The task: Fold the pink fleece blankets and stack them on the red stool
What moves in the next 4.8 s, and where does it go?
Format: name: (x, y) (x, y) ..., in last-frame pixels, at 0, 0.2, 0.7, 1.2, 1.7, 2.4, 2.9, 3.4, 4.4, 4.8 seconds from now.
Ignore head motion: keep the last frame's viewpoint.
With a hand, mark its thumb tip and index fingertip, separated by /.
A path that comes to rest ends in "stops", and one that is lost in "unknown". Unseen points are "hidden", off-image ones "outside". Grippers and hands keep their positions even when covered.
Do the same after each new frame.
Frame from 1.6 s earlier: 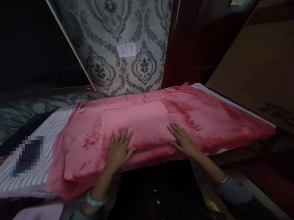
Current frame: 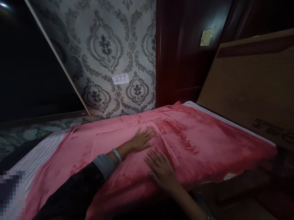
left hand: (152, 145)/(156, 135) (154, 136)/(155, 127) (152, 122)/(152, 122) (158, 148)/(164, 144) (164, 135)/(166, 132) (160, 132)/(163, 128) (168, 154)/(173, 145) (171, 129)/(173, 127) (122, 138)/(119, 132) (123, 139)/(120, 132)
right hand: (149, 171)/(144, 159) (149, 171)/(144, 159) (148, 171)/(144, 158) (154, 173)/(148, 160) (153, 177)/(150, 161) (160, 173)/(156, 160) (164, 173)/(160, 162) (164, 172)/(160, 162) (128, 139)/(128, 131) (147, 128)/(150, 125)

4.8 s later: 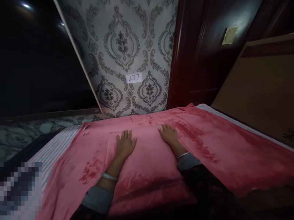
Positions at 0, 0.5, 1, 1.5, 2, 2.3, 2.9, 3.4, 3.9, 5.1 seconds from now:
left hand: (134, 138)/(131, 131) (134, 139)/(129, 129) (136, 140)/(131, 132) (136, 139)/(131, 131) (135, 159)/(132, 147) (136, 165)/(132, 151) (137, 164)/(133, 151) (130, 187)/(138, 177) (138, 151)/(143, 141) (126, 154)/(130, 143)
right hand: (159, 128)/(161, 126) (136, 134)/(133, 129) (149, 130)/(150, 131) (161, 130)/(163, 124) (140, 161)/(139, 148) (151, 161)/(152, 147) (181, 156)/(181, 145) (135, 179)/(129, 166) (134, 183)/(127, 167) (112, 203)/(105, 188)

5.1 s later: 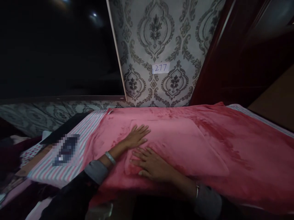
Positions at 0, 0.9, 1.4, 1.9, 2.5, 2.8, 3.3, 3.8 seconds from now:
left hand: (147, 139)/(150, 131) (161, 133)/(164, 126) (174, 131)/(175, 123) (173, 118)/(171, 116) (193, 135)/(192, 125) (193, 123)/(190, 120) (193, 126)/(190, 116) (158, 159)/(153, 144)
right hand: (137, 175)/(130, 162) (161, 161)/(154, 152) (168, 165)/(161, 154) (169, 164)/(162, 151) (182, 161)/(176, 147) (183, 161)/(177, 147) (184, 159)/(178, 146) (162, 159)/(157, 145)

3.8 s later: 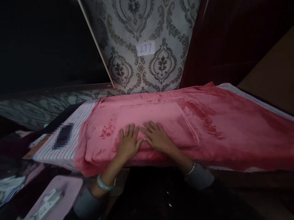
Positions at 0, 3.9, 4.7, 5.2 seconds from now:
small pink fleece blanket: (154, 122) (146, 121) (287, 110) hidden
right hand: (144, 138)/(141, 127) (174, 128)/(174, 126) unknown

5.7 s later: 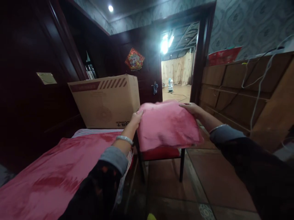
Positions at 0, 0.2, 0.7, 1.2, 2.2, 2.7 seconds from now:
left hand: (144, 108)/(140, 107) (143, 111)/(139, 109) (142, 109)/(140, 108) (161, 113)/(159, 110) (160, 124)/(158, 113) (121, 174)/(127, 157)
right hand: (178, 104)/(179, 103) (179, 106)/(179, 105) (179, 102)/(178, 100) (162, 110)/(160, 109) (163, 110)/(160, 108) unknown

